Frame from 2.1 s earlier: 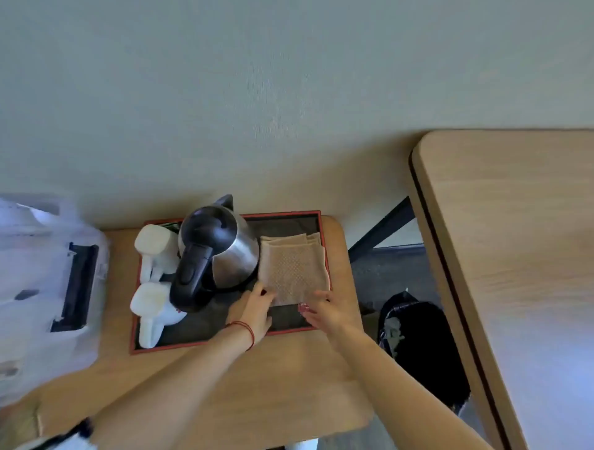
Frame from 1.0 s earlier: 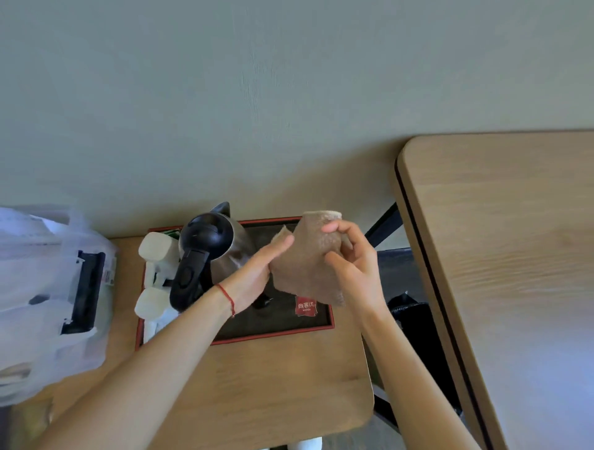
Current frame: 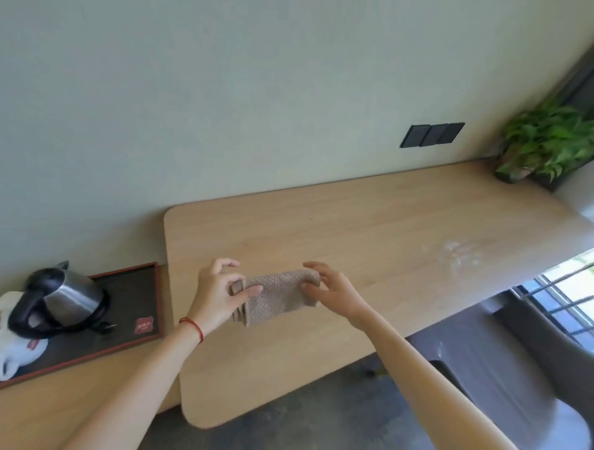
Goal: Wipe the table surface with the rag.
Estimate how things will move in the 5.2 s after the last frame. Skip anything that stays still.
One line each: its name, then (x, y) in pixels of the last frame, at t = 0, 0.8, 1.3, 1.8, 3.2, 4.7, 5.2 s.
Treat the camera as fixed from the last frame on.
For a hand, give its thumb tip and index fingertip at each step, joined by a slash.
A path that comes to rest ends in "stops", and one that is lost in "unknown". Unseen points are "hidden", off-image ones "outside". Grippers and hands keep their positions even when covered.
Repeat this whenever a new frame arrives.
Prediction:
beige textured rag: (276, 295) (447, 285) (444, 277) (469, 252) (496, 250) (457, 272) (415, 263)
left hand: (262, 288)/(247, 290) (411, 278)/(407, 278) (417, 283)/(412, 271) (419, 279)/(415, 270) (421, 274)/(408, 264) (406, 277)/(398, 259) (393, 279)/(380, 265)
right hand: (302, 284)/(301, 283) (441, 270)/(446, 258) (442, 278)/(437, 256) (457, 253)/(453, 236) (485, 251)/(481, 237) (452, 285)/(439, 271) (407, 275)/(397, 259)

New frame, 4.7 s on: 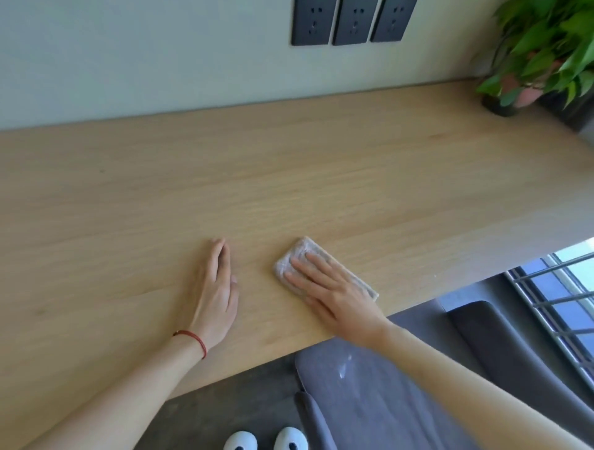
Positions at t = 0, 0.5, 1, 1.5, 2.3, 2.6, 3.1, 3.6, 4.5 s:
beige textured rag: (320, 273) (253, 252) (370, 225) (462, 225) (486, 186) (421, 171) (422, 197) (348, 206) (437, 248)
left hand: (231, 278)/(223, 245) (206, 280)/(190, 254) (304, 253)/(303, 225) (316, 253)/(311, 229) (322, 252)/(309, 234) (323, 251)/(310, 234) (323, 251)/(311, 232) (311, 252)/(294, 225) (283, 272)/(280, 252)
right hand: (308, 295)/(290, 268) (231, 274)/(214, 245) (340, 229)/(339, 204) (440, 222)/(439, 200) (464, 180)/(466, 163) (398, 170)/(396, 152) (407, 207)/(398, 186) (336, 228)/(319, 211) (407, 236)/(416, 221)

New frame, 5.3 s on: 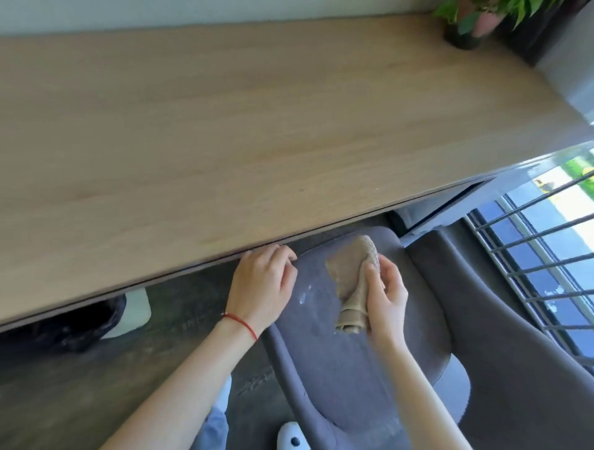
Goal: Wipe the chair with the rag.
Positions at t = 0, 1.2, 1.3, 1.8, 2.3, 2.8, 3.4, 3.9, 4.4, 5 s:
beige textured rag: (353, 281) (331, 300) (329, 295) (318, 304) (315, 308) (321, 322) (317, 310) (405, 330) outside outside
left hand: (286, 261)/(292, 259) (283, 336)/(277, 316) (284, 336)/(278, 317) (283, 335)/(277, 316) (284, 334)/(275, 313) (290, 352)/(262, 337) (290, 354)/(263, 338) (299, 371)/(271, 351) outside outside
right hand: (369, 263)/(366, 255) (324, 298)/(311, 288) (321, 290)/(312, 281) (309, 309)/(295, 296) (305, 316)/(291, 304) (323, 328)/(305, 318) (319, 311)/(302, 301) (413, 317)/(400, 298) outside outside

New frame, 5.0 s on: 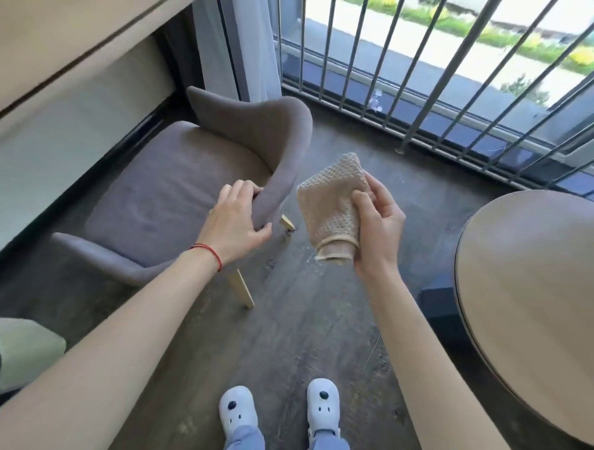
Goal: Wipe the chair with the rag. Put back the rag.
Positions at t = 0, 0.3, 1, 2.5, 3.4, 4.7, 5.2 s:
beige textured rag: (334, 208) (334, 226) (293, 220) (275, 240) (268, 246) hidden hidden
left hand: (272, 221)/(258, 198) (268, 222)/(256, 202) (260, 232)/(258, 203) stops
right hand: (355, 194)/(356, 174) (349, 218)/(355, 198) (289, 220)/(304, 194) (277, 234)/(290, 210) (279, 232)/(290, 208) unknown

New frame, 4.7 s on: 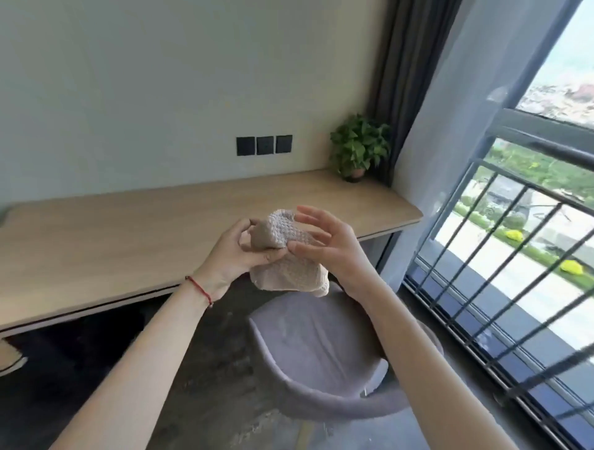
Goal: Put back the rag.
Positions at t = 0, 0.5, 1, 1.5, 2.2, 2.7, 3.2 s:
beige textured rag: (286, 253) (33, 201) outside outside outside outside outside
left hand: (284, 258)/(277, 233) (39, 190)/(48, 178) outside outside outside outside outside
right hand: (288, 249)/(294, 213) (61, 182)/(69, 167) outside outside outside outside outside

